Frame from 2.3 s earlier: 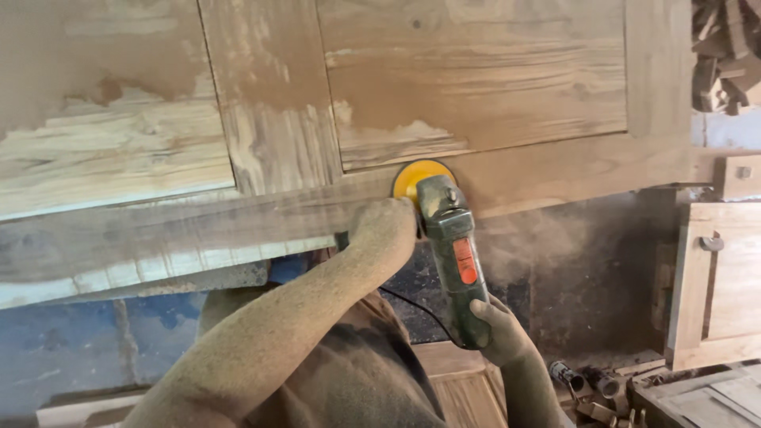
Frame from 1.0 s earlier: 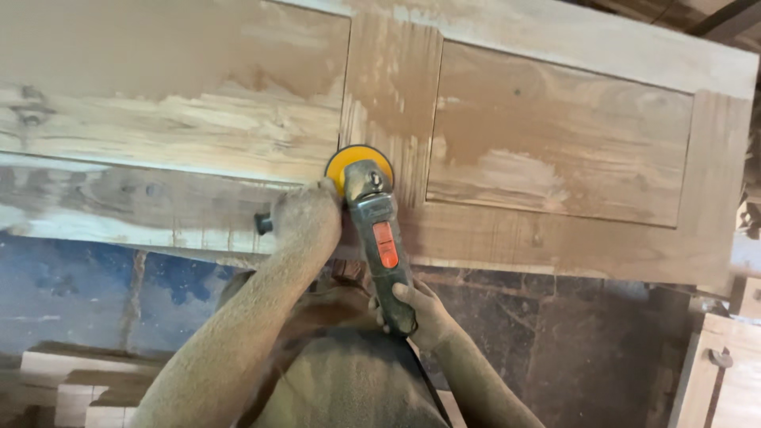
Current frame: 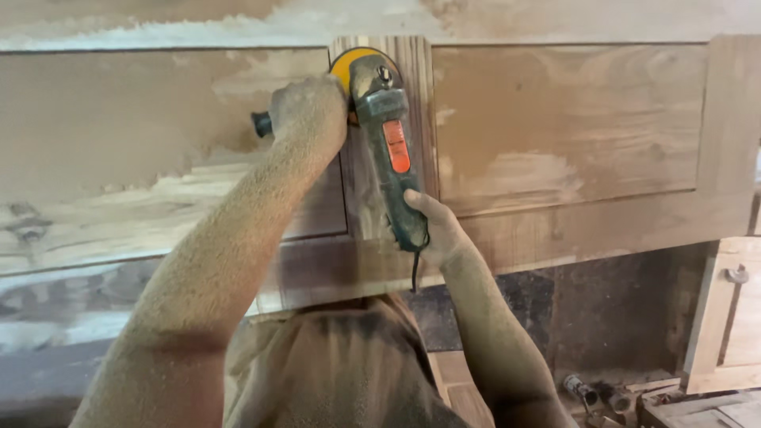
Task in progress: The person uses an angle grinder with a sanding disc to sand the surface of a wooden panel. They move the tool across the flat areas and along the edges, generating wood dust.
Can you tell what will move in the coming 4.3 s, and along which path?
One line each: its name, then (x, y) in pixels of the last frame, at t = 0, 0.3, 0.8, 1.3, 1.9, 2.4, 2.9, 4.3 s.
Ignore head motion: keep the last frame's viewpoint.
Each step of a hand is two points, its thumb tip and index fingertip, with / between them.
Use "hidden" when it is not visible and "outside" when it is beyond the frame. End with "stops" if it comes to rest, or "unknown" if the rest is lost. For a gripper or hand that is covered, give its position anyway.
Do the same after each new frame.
angle grinder with yellow sanding disc: (390, 137) (385, 219) (391, 303) (430, 295) (395, 155) (419, 183) (421, 274) (318, 289)
left hand: (330, 106)/(329, 105) (327, 187)/(325, 180) (336, 293)/(331, 288) (375, 278)/(372, 273) (343, 128)/(344, 123) (363, 160)/(357, 149) (372, 255)/(367, 251) (260, 279)/(260, 277)
right hand: (411, 196)/(390, 205) (408, 272)/(389, 271) (423, 361)/(402, 339) (453, 354)/(426, 342) (416, 214)/(397, 218) (438, 242)/(417, 239) (446, 331)/(420, 311) (329, 332)/(306, 305)

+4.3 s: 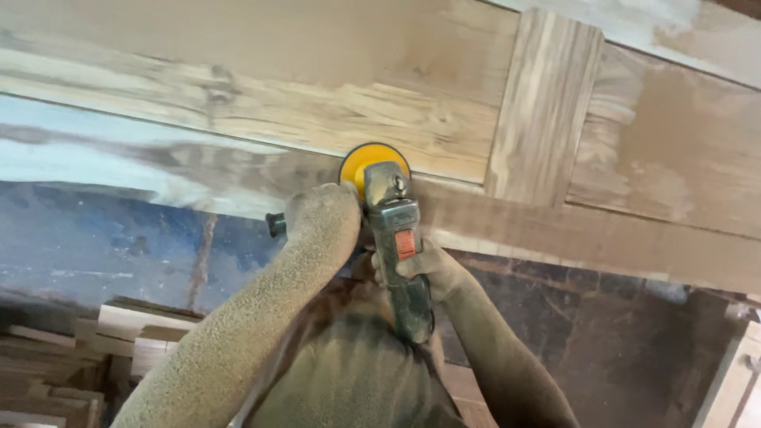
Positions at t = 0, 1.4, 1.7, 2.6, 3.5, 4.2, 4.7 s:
angle grinder with yellow sanding disc: (396, 232) (259, 197) (365, 220) (399, 244) (481, 266) (513, 279) (533, 271)
left hand: (343, 207)/(341, 206) (220, 189)/(202, 193) (310, 207)/(305, 205) (348, 235)/(342, 228) (420, 255)/(418, 240) (445, 278)/(424, 262) (466, 266)/(447, 250)
right hand: (403, 273)/(379, 245) (271, 234)/(263, 212) (374, 258)/(360, 233) (408, 284)/(391, 256) (491, 309)/(466, 278) (522, 326)/(495, 286) (542, 314)/(517, 282)

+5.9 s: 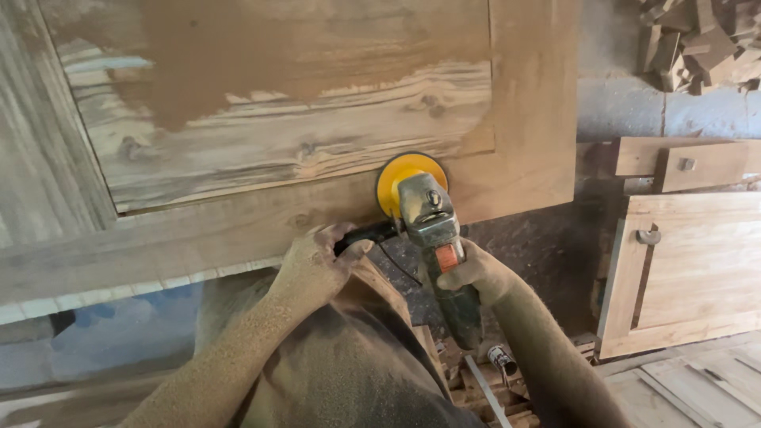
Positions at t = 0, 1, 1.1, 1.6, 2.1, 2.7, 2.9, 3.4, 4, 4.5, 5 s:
angle grinder with yellow sanding disc: (436, 241) (524, 237) (534, 233) (400, 248) (172, 275) (55, 291) (135, 285) (217, 274) (248, 267) (317, 267) (335, 241)
left hand: (368, 244)/(348, 227) (470, 219)/(447, 209) (480, 214)/(456, 206) (329, 261)/(312, 241) (98, 332)/(93, 317) outside (78, 344)/(69, 329) (154, 320)/(148, 306) (178, 307)/(167, 290) (240, 293)/(229, 275) (266, 262)/(253, 225)
right hand: (445, 283)/(424, 259) (529, 274)/(500, 250) (537, 269)/(508, 245) (416, 291)/(392, 260) (202, 310)/(191, 289) (77, 322)/(69, 290) (151, 323)/(129, 278) (244, 313)/(232, 283) (270, 312)/(253, 277) (340, 309)/(328, 278) (347, 283)/(326, 253)

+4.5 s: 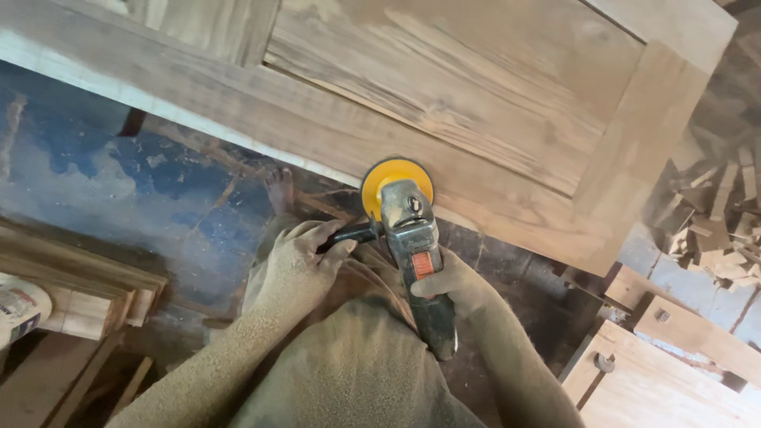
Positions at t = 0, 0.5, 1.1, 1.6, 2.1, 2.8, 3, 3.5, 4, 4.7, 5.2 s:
angle grinder with yellow sanding disc: (414, 248) (444, 234) (195, 166) (324, 184) (367, 197) (388, 197) (400, 204) (424, 208) (429, 208) (458, 215) (501, 228)
left hand: (349, 244)/(336, 224) (379, 227)/(377, 191) (141, 180)/(119, 165) (264, 182)/(252, 162) (311, 194)/(305, 177) (332, 195)/(327, 174) (345, 201)/(340, 180) (375, 198)/(371, 184) (384, 196)/(378, 185) (409, 205)/(408, 186) (450, 221)/(455, 203)
right hand: (418, 290)/(406, 260) (441, 272)/(415, 238) (215, 204)/(202, 180) (336, 227)/(319, 201) (377, 241)/(361, 222) (394, 238)/(371, 209) (406, 242)/(386, 216) (430, 249)/(412, 224) (433, 248)/(418, 222) (466, 254)/(442, 223) (506, 268)/(482, 233)

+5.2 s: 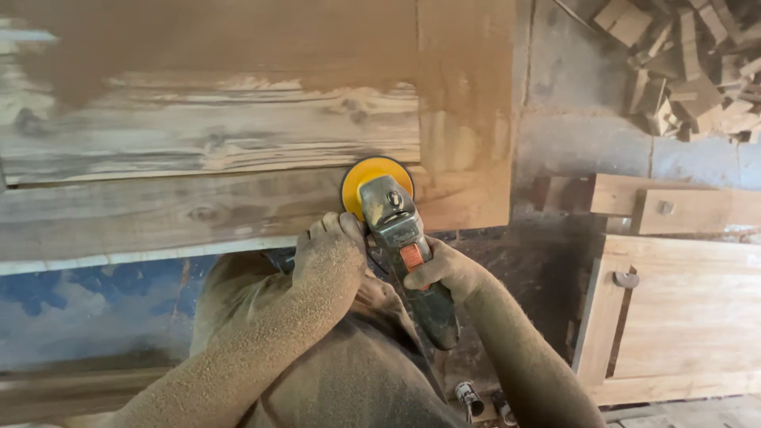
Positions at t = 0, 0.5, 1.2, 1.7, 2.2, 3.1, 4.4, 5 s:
angle grinder with yellow sanding disc: (402, 243) (435, 238) (331, 229) (357, 229) (392, 239) (395, 237) (435, 221) (440, 221)
left hand: (348, 252)/(342, 233) (382, 244)/(380, 226) (301, 240)/(285, 234) (318, 234)/(305, 223) (342, 236)/(334, 225) (343, 224)/(339, 223) (400, 174)/(392, 169) (413, 170)/(405, 167)
right hand: (413, 284)/(391, 252) (451, 278)/(423, 247) (353, 277)/(337, 241) (372, 271)/(361, 244) (400, 284)/(388, 248) (405, 280)/(388, 249) (436, 278)/(446, 230) (442, 277)/(444, 232)

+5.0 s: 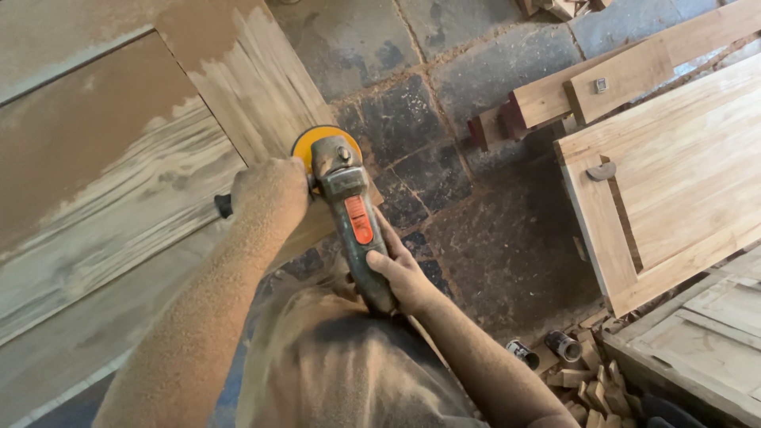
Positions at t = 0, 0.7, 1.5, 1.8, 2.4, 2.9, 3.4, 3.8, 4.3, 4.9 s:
angle grinder with yellow sanding disc: (350, 207) (327, 218) (301, 230) (279, 240) (351, 210) (317, 219) (294, 232) (300, 240) (343, 222) (316, 233)
left hand: (295, 182)/(290, 183) (269, 200)/(265, 199) (245, 208)/(239, 211) (230, 234)/(224, 233) (296, 181)/(292, 180) (257, 202)/(250, 200) (234, 223)/(229, 222) (251, 221)/(245, 223) (293, 192)/(286, 190) (261, 210)/(259, 208)
right hand: (369, 257)/(370, 211) (354, 269)/(347, 214) (330, 276)/(326, 228) (316, 287)/(309, 237) (367, 262)/(369, 213) (348, 272)/(338, 218) (328, 281)/(317, 234) (326, 296)/(331, 236) (359, 265)/(344, 243) (340, 274)/(321, 258)

